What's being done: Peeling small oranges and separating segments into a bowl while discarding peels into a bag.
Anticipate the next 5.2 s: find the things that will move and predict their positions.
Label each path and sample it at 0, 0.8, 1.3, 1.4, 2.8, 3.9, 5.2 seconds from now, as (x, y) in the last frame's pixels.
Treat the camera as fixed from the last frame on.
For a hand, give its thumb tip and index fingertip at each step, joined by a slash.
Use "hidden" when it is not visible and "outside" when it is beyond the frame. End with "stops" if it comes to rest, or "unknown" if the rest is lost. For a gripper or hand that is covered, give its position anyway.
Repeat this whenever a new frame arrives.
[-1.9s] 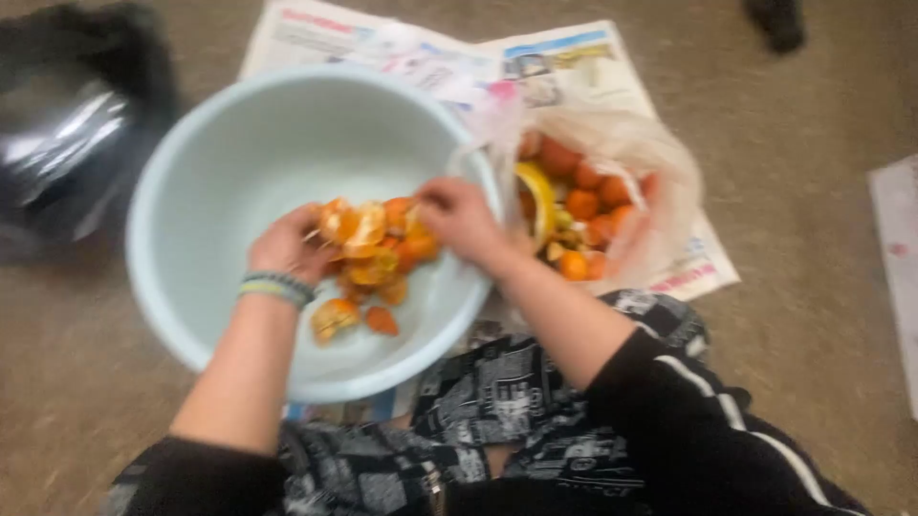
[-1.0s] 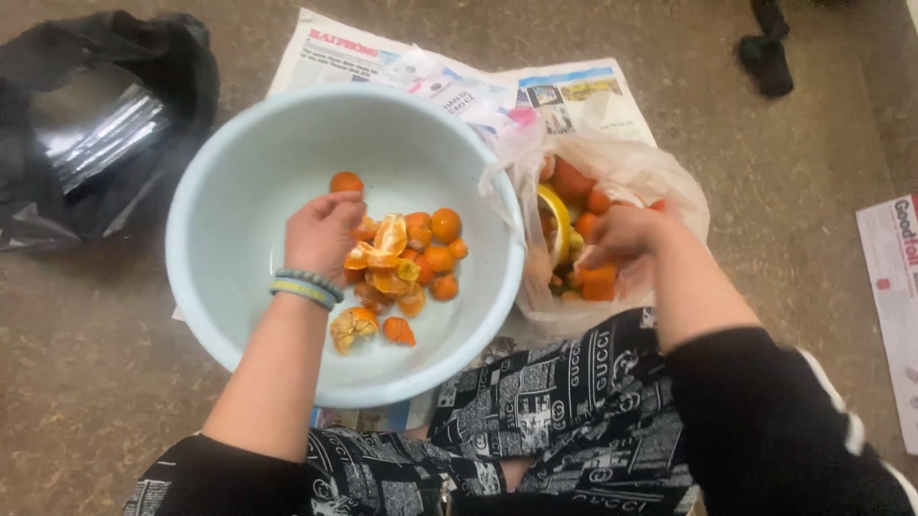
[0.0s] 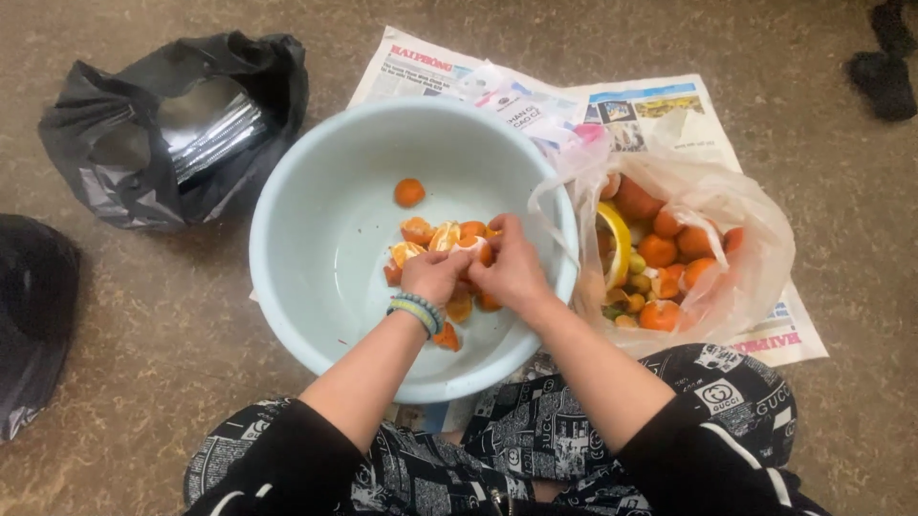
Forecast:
small orange with white patch: (473, 251) (454, 240) hidden hidden hidden hidden hidden
small orange: (660, 317) (660, 317) (660, 317) (660, 317) (639, 312) (440, 245) (440, 255)
left hand: (472, 257)/(460, 256) (419, 246)/(413, 231) (429, 230)/(414, 214) (424, 233)/(410, 216) (432, 234)/(419, 217) (449, 253)/(440, 255) (423, 249)/(424, 243)
right hand: (471, 261)/(494, 231) (486, 242)/(498, 222) (642, 299)/(634, 297) (652, 313)/(655, 299) (638, 309)/(657, 293) (449, 259)/(455, 241) (469, 249)/(476, 214)

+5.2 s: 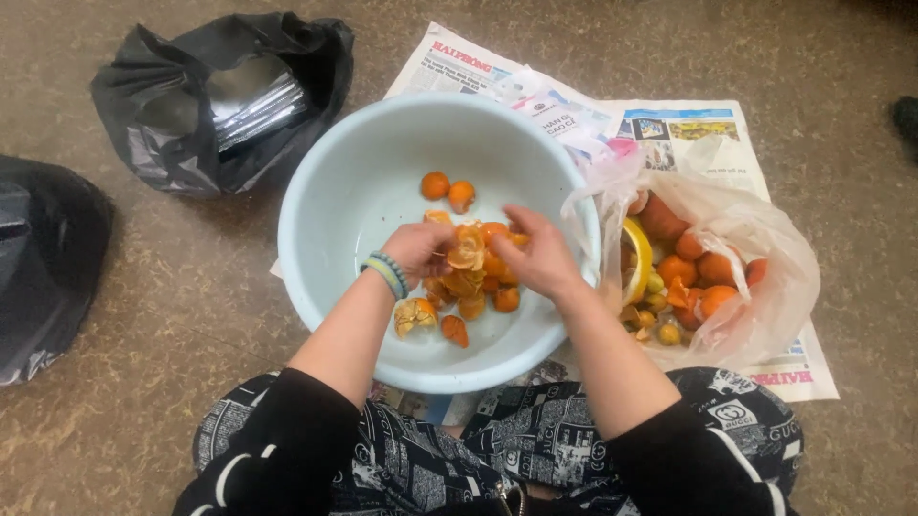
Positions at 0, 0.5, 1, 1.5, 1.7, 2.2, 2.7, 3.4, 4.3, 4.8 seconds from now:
small orange: (470, 247) (462, 263) (486, 243) (467, 236) (467, 236) (467, 236) (467, 236) hidden hidden hidden
bright orange mandarin: (719, 302) (719, 302) (719, 302) (719, 302) (716, 297) (710, 287) (706, 275) (489, 249) (491, 250) (495, 255)
left hand: (452, 240)/(453, 234) (476, 251)/(460, 252) (453, 249)/(464, 229) (437, 212)/(420, 202) (440, 214)/(425, 202) (441, 219)/(428, 205) (469, 220)/(461, 205) (484, 263)/(482, 234) (488, 254)/(474, 240) (498, 264)/(482, 252)
right hand: (497, 245)/(507, 211) (468, 261)/(464, 249) (520, 225)/(518, 211) (543, 271)/(537, 268) (672, 279)/(670, 282) (706, 313)/(714, 264) (694, 315)/(711, 254) (519, 269)/(507, 230) (522, 263)/(505, 224) (509, 269)/(500, 240)

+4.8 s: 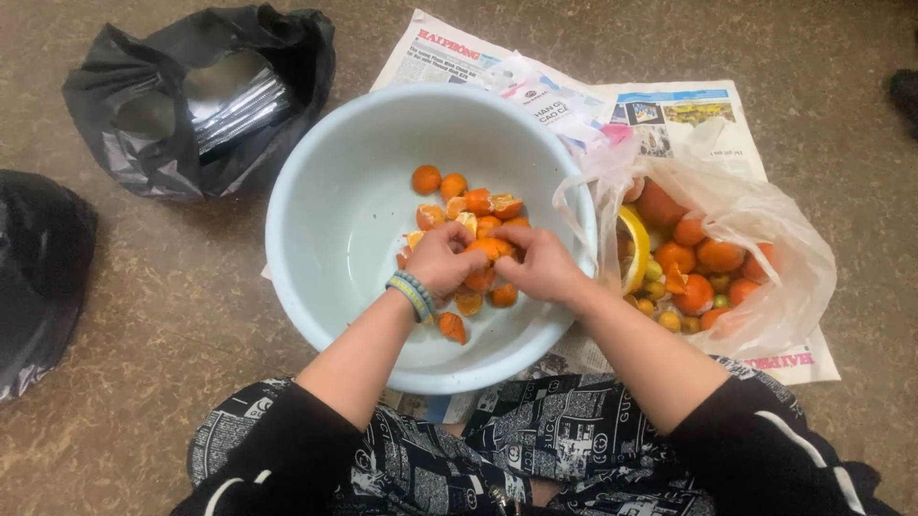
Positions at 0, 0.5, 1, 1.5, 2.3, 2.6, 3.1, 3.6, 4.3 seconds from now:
bright orange mandarin: (486, 252) (495, 258) (483, 267) (481, 271) (481, 269) (477, 272) stops
left hand: (491, 261)/(474, 249) (457, 256)/(475, 233) (470, 259)/(475, 244) (472, 259)/(471, 250) (482, 254)/(480, 241) (487, 248)/(479, 251) (472, 239)/(471, 237) (457, 251)/(444, 233) (454, 254)/(445, 237)
right hand: (502, 266)/(491, 236) (530, 252)/(503, 225) (509, 267)/(483, 225) (495, 261)/(475, 239) (498, 258)/(489, 239) (494, 257)/(484, 247) (510, 241)/(496, 237) (619, 246)/(596, 236) (665, 294)/(691, 271)

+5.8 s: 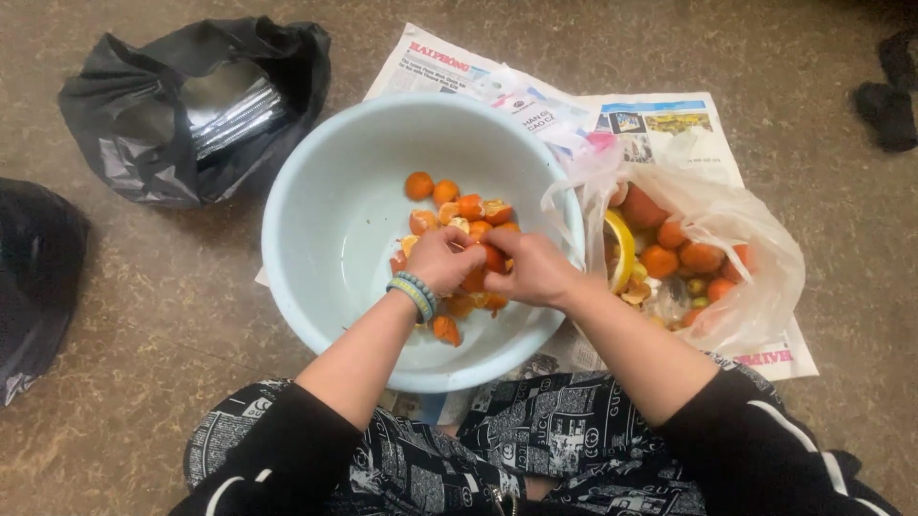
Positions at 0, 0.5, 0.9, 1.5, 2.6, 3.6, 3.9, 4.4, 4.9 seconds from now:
deep orange mandarin: (483, 264) (479, 273) (484, 277) (487, 279) (477, 241) (457, 247) (459, 237) (476, 251) (459, 228)
left hand: (486, 257)/(475, 251) (481, 262)/(472, 255) (475, 260)/(471, 251) (478, 280)/(474, 235) (460, 229)/(452, 217) (435, 232)/(431, 217) (464, 248)/(454, 224) (472, 254)/(466, 249) (433, 216)/(423, 213)
right hand: (484, 284)/(490, 258) (493, 277)/(490, 263) (508, 263)/(490, 251) (506, 262)/(499, 248) (504, 228)/(505, 214) (483, 264)/(481, 248) (483, 260)/(482, 245) (495, 247)/(491, 241) (494, 236)/(491, 222)

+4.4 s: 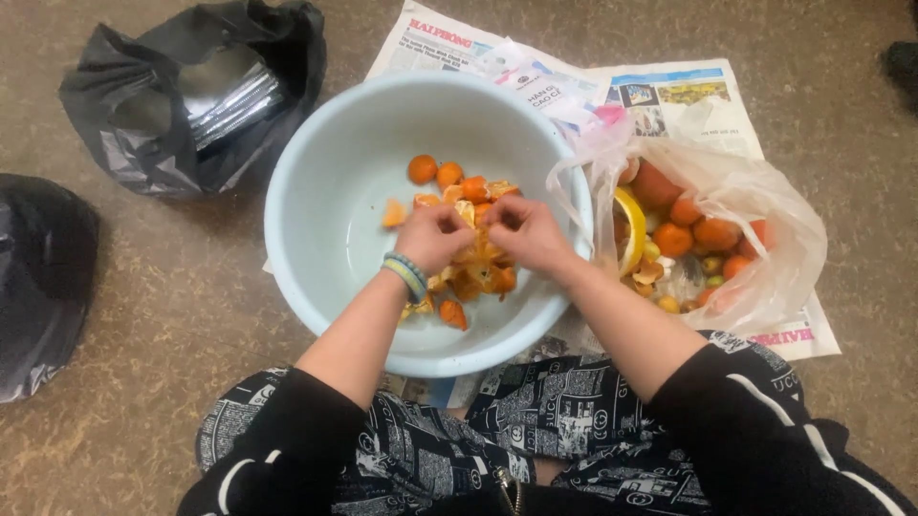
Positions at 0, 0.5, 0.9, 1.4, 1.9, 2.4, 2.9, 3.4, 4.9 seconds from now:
deep orange mandarin: (476, 238) (459, 214) (476, 220) (476, 220) hidden hidden hidden hidden hidden
large blemished mandarin: hidden hidden hidden hidden (552, 236) (501, 230) (487, 241) (483, 247) (483, 239)
left hand: (473, 241)/(467, 235) (432, 203)/(422, 200) (450, 210)/(442, 198) (460, 220)/(449, 207) (528, 224)/(531, 207) (496, 243)/(485, 206) (489, 236)/(470, 224) (487, 210)/(482, 223) (473, 219)/(480, 203)
right hand: (495, 233)/(490, 227) (495, 222)/(492, 207) (692, 187)/(667, 188) (692, 254)/(712, 212) (560, 270)/(551, 201) (512, 241)/(504, 200) (497, 259)/(489, 231) (498, 250)/(485, 219) (516, 212)/(507, 211)

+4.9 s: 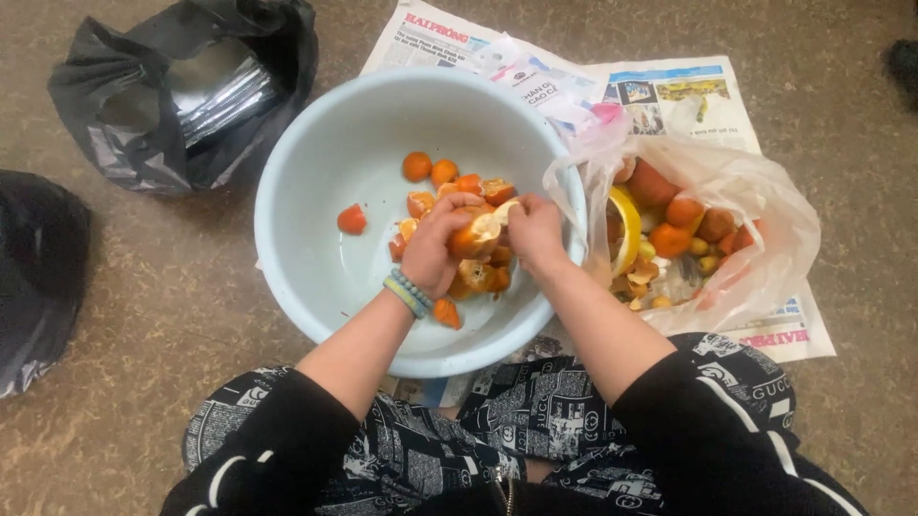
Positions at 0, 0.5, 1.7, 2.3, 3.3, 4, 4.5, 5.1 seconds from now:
large blemished mandarin: (479, 232) (453, 222) (459, 221) (466, 226) (478, 214) (459, 212) (456, 212) (464, 205)
left hand: (466, 212)/(474, 196) (431, 203)/(438, 190) (452, 242)/(447, 202) (442, 247)/(468, 211) (454, 251)/(469, 191) (451, 243)/(447, 192) (451, 206)/(445, 203) (445, 204)/(455, 186)
right hand: (514, 205)/(505, 204) (473, 216)/(466, 206) (484, 225)/(466, 196) (500, 214)/(476, 191) (515, 196)/(501, 175) (485, 212)/(484, 198) (480, 229)/(471, 208) (492, 215)/(488, 189)

